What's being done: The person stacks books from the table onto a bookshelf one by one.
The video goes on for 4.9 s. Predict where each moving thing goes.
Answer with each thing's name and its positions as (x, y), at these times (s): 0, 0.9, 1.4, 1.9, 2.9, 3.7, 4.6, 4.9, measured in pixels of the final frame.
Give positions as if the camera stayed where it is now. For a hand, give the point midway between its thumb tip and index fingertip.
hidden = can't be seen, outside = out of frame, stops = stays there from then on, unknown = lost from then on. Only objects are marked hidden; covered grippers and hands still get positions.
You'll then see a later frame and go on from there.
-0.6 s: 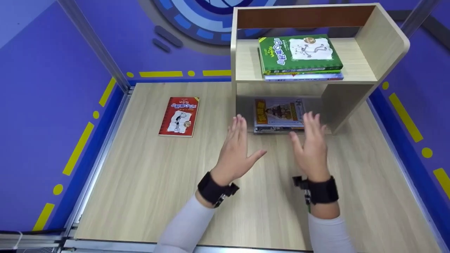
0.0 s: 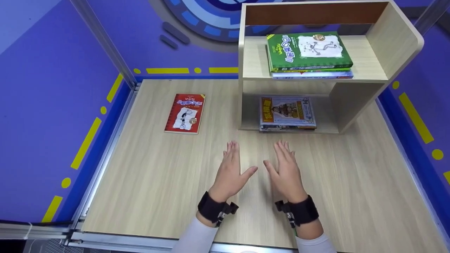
red book: (185, 113) (185, 113) (188, 113) (187, 120) (217, 151) (248, 162) (254, 161) (255, 171)
left hand: (248, 157) (186, 126) (181, 124) (179, 131) (203, 163) (233, 174) (238, 171) (227, 149)
right hand: (273, 154) (219, 132) (206, 128) (206, 134) (231, 151) (262, 166) (269, 163) (269, 164)

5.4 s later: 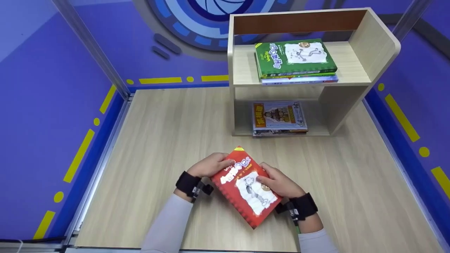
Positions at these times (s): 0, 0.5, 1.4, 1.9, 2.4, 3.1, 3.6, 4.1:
red book: (246, 186) (247, 178) (250, 169) (253, 167) (259, 153) (274, 134) (284, 101) (301, 65)
left hand: (237, 164) (233, 160) (230, 166) (230, 165) (228, 153) (244, 145) (253, 112) (269, 76)
right hand: (254, 176) (268, 168) (273, 164) (276, 162) (293, 154) (309, 147) (324, 117) (339, 77)

